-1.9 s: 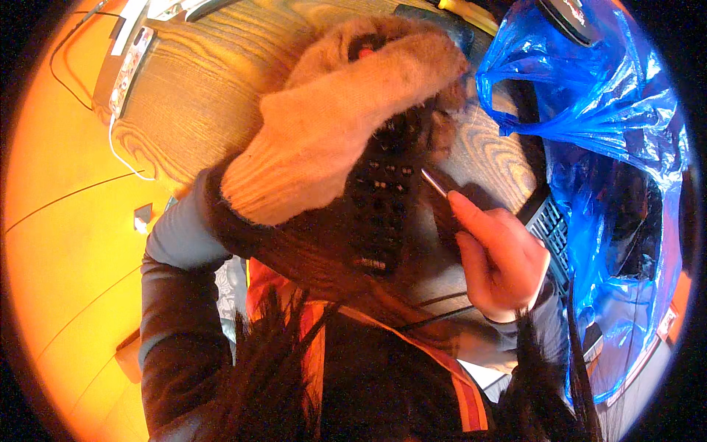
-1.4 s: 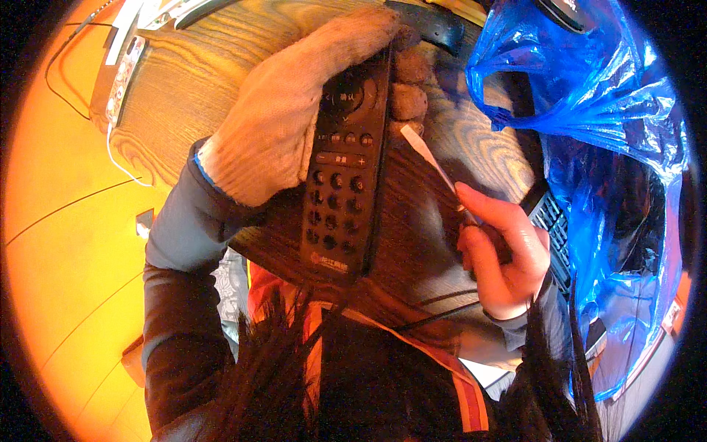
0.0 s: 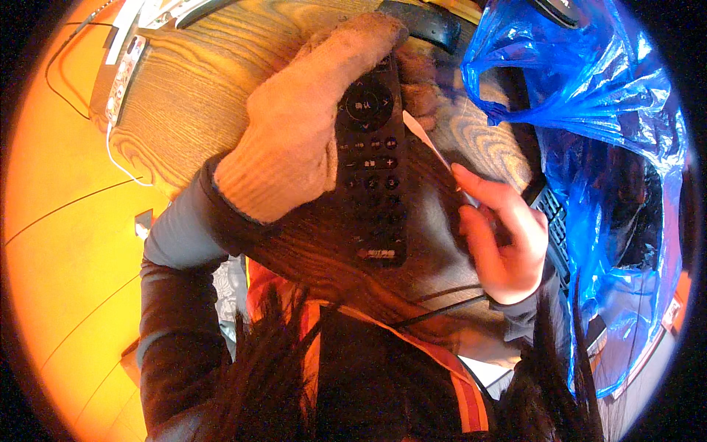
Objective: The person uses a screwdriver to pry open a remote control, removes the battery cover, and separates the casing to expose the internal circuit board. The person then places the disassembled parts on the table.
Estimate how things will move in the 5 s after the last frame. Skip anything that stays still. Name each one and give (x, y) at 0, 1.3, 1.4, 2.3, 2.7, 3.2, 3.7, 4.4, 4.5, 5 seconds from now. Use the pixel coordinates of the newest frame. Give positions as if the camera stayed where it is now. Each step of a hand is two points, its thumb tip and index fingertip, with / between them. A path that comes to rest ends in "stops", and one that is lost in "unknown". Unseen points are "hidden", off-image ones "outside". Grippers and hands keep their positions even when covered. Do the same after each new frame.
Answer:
black remote control with green circuit board: (370, 152) (349, 146) (351, 150) (338, 189) (349, 157) (381, 137) (345, 153) (419, 110) (419, 125) (405, 150)
red-handled flat screwdriver: (462, 190) (500, 184) (482, 195) (429, 215) (452, 197) (468, 192) (453, 206) (427, 202) (433, 209) (441, 197)
left hand: (376, 25)/(415, 37) (348, 6)/(406, 31) (350, 12)/(405, 38) (398, 60)/(426, 99) (362, 15)/(409, 50) (340, 4)/(390, 10) (435, 22)/(435, 34) (456, 139)/(428, 73) (461, 154)/(429, 68) (414, 205)/(402, 56)
right hand: (470, 208)/(455, 169) (503, 201)/(490, 159) (491, 209)/(476, 172) (463, 236)/(438, 215) (467, 222)/(447, 193) (469, 215)/(459, 174) (467, 230)/(443, 187) (452, 226)/(430, 188) (446, 226)/(433, 190) (459, 217)/(436, 179)

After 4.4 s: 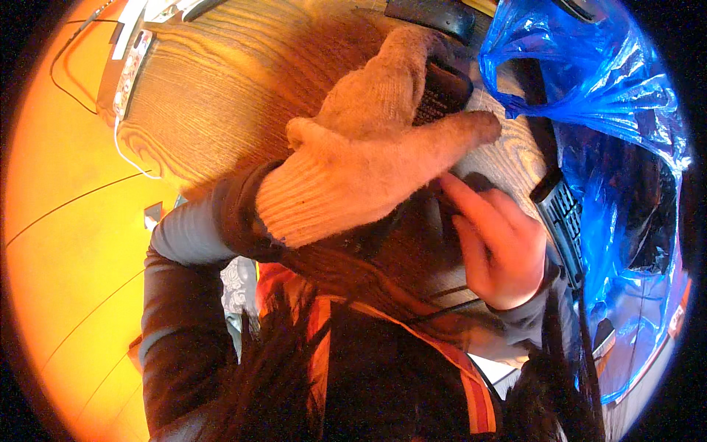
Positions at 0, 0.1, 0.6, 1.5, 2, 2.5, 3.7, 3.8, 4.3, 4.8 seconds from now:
black remote control with green circuit board: (434, 102) (435, 117) (421, 142) (345, 108) (380, 104) (450, 76) (294, 45) (311, 47) (318, 58) (311, 54)
red-handled flat screwdriver: (442, 196) (447, 203) (456, 191) (471, 178) (462, 178) (471, 106) (434, 181) (435, 184) (454, 202) (442, 201)
left hand: (472, 131)/(443, 64) (477, 147)/(444, 59) (429, 199)/(417, 45) (307, 147)/(338, 71) (338, 140)/(359, 73) (391, 60)/(419, 16) (283, 65)/(339, 37) (300, 62)/(351, 40) (301, 39)/(363, 63) (298, 38)/(351, 64)
right hand: (466, 220)/(445, 182) (461, 221)/(448, 184) (474, 212)/(452, 173) (486, 205)/(479, 158) (498, 220)/(469, 182) (471, 122)/(468, 99) (451, 197)/(424, 179) (455, 201)/(425, 182) (468, 209)/(475, 170) (459, 205)/(482, 164)

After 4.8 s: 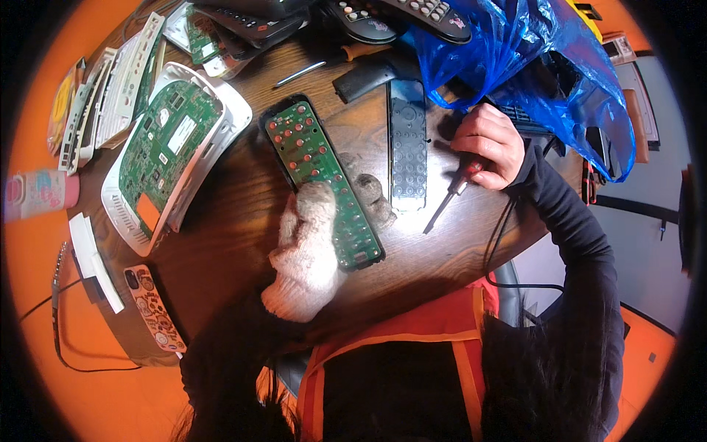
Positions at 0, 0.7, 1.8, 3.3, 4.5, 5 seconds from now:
black remote control with green circuit board: (324, 180) (328, 183) (322, 185) (392, 206) (336, 197) (350, 191)
left hand: (314, 176)/(346, 163) (315, 180)/(349, 175) (319, 193)/(335, 185) (397, 246)/(401, 215) (361, 213)/(343, 176) (360, 204)/(343, 161)
right hand: (470, 177)/(458, 146) (479, 169)/(469, 136) (430, 172)/(430, 139) (418, 206)/(415, 147) (450, 120)/(444, 102) (452, 118)/(442, 101)

